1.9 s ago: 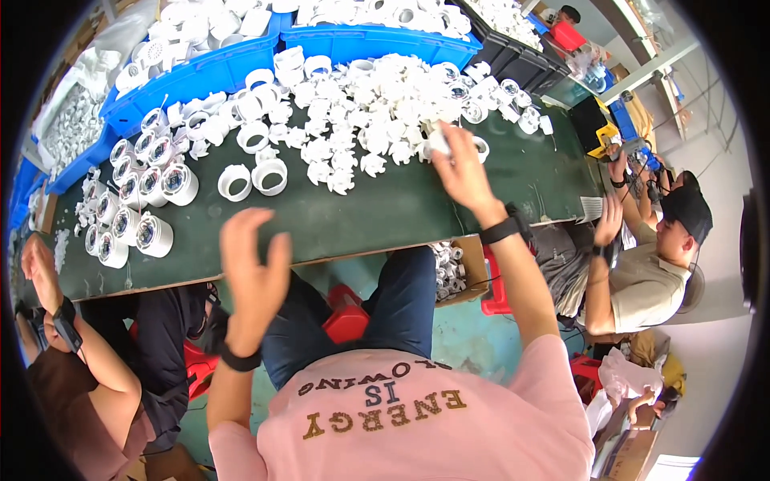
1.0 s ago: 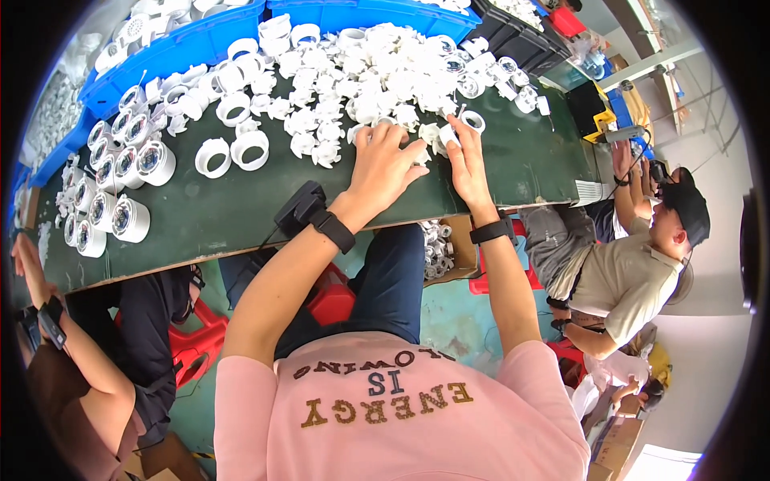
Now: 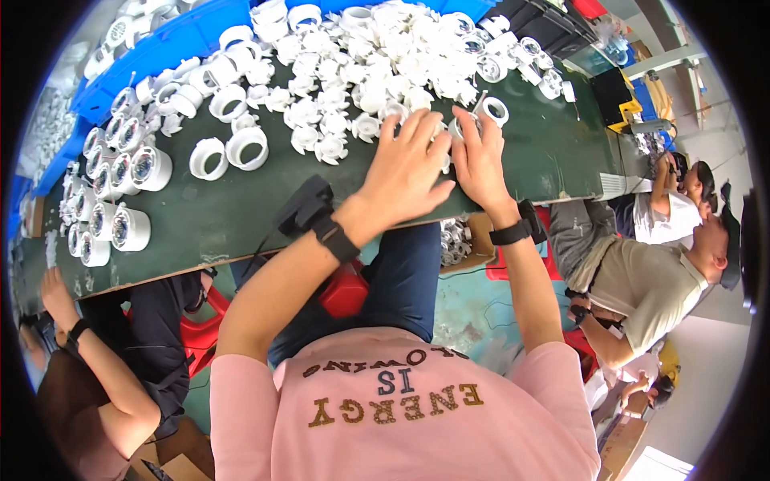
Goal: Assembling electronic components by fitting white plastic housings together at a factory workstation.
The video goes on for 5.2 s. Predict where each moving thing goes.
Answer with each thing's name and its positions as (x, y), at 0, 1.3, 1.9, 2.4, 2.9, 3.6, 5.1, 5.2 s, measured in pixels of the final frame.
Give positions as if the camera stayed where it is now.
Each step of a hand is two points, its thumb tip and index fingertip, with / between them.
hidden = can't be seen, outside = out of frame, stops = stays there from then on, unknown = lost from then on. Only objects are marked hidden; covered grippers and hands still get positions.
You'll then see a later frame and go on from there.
white wired circuit module: (456, 129) (239, 254) (264, 244) (256, 281) (272, 336) (387, 183) (331, 254) (320, 276)
white pronged plastic insert: (444, 162) (162, 271) hidden hidden hidden hidden hidden hidden
white plastic ring housing: hidden outside (299, 245) (282, 274) (297, 330) (384, 171) hidden hidden
white outer housing with tab: hidden hidden hidden hidden hidden hidden (286, 247) (271, 263)
left hand: (445, 179)/(444, 137) (240, 254)/(260, 231) (256, 233)/(273, 224) (238, 261)/(265, 248) (255, 317)/(285, 288) (281, 69)/(258, 38) (315, 278)/(270, 216) (282, 276)/(252, 182)
right hand: (458, 139)/(460, 110) (372, 39)/(373, 18) (301, 273)/(287, 222) (283, 301)/(275, 244) (291, 356)/(275, 280) (363, 194)/(396, 149) (321, 287)/(336, 205) (321, 297)/(327, 222)

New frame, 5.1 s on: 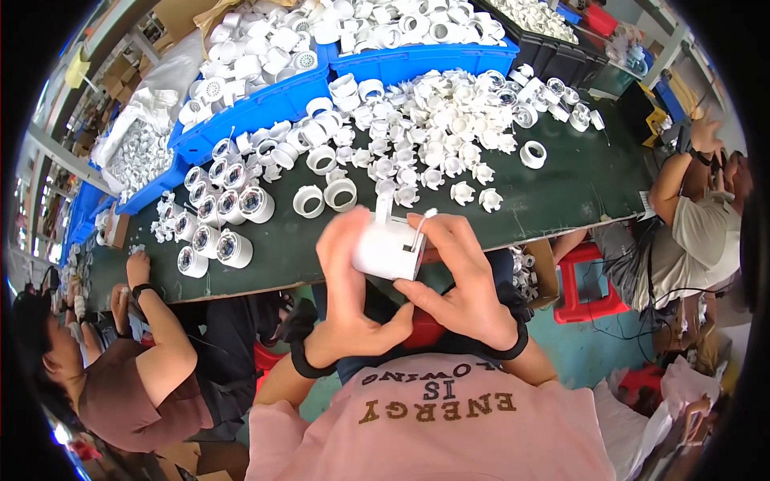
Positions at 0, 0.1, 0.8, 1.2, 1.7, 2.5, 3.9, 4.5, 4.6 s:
white wired circuit module: (410, 250) (403, 265) (388, 295) (292, 274) (257, 266) (259, 256) (245, 260) stops
white outer housing with tab: (380, 247) (370, 257) (361, 298) (274, 274) (259, 271) (261, 261) (252, 265) stops
left hand: (398, 277)/(372, 222) (376, 267)/(355, 209) (371, 304)/(364, 260) (276, 268)/(284, 258) (234, 260)/(232, 255) (240, 249)/(242, 249) (291, 257)/(275, 238) (410, 319)/(406, 309) (415, 320)/(412, 310)
right hand: (402, 285)/(412, 222) (401, 293)/(407, 232) (384, 329)/(388, 255) (420, 375)/(400, 337) (571, 341)/(553, 282) unknown

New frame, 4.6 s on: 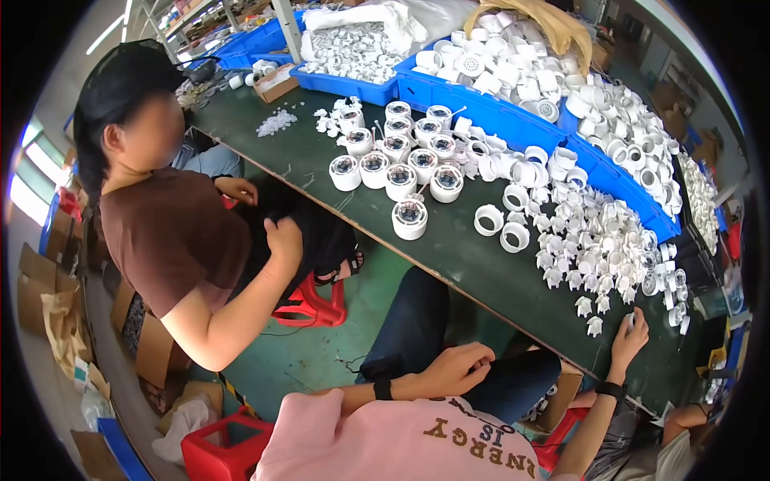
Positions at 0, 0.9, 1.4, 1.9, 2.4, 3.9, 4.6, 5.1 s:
round white module housing: (632, 319) (641, 315) (639, 312) (645, 316) (672, 287) (660, 324) stops
white wired circuit module: hidden hidden hidden hidden (648, 316) (599, 323) (518, 299) (494, 310)
white pronged plastic insert: (594, 326) (594, 326) (594, 326) (594, 326) (594, 326) (598, 324) (516, 314) (506, 316)
left hand: (486, 368)/(491, 359) (481, 332)/(486, 329) (502, 263)/(500, 261) (502, 265)/(500, 264) (492, 257)/(491, 255) (496, 262)/(496, 262) (515, 287)/(524, 294) (501, 291)/(517, 300)
right hand: (627, 320)/(637, 308) (633, 311)/(651, 303) (648, 283)/(653, 288) (627, 312)/(638, 298) (678, 287)/(673, 273) (600, 329)/(613, 310) (577, 224)/(581, 208) (588, 181)/(587, 167)

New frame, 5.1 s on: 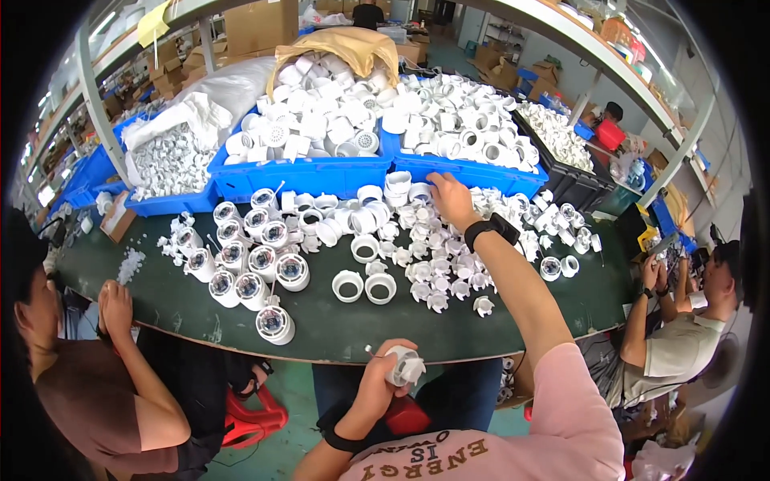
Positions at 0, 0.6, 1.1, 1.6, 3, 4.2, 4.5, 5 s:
white wired circuit module: (399, 364) (395, 349) (406, 360) (400, 366) (422, 378) (474, 329) (472, 332) (482, 322)
white pronged plastic insert: (411, 369) (410, 347) (426, 360) (424, 366) (447, 378) hidden hidden hidden
white plastic ring housing: (420, 192) (438, 273) (443, 360) (455, 371) (462, 381) (476, 316) (474, 319) (481, 311)
white outer housing with tab: hidden hidden hidden hidden hidden hidden (296, 145) (344, 163)
left hand: (393, 352)/(414, 348) (385, 328)/(403, 329) (405, 341)/(416, 339) (395, 344)/(413, 345) (424, 362)/(434, 353) (472, 361)/(463, 312) (322, 155)/(294, 147) (332, 164)/(317, 166)
right hand: (435, 189)/(429, 176) (440, 267)/(413, 253) (443, 372)/(436, 330) (454, 396)/(456, 349) (450, 404)/(456, 364) (458, 336)/(485, 300) (463, 338)/(488, 308) (473, 335)/(492, 303)

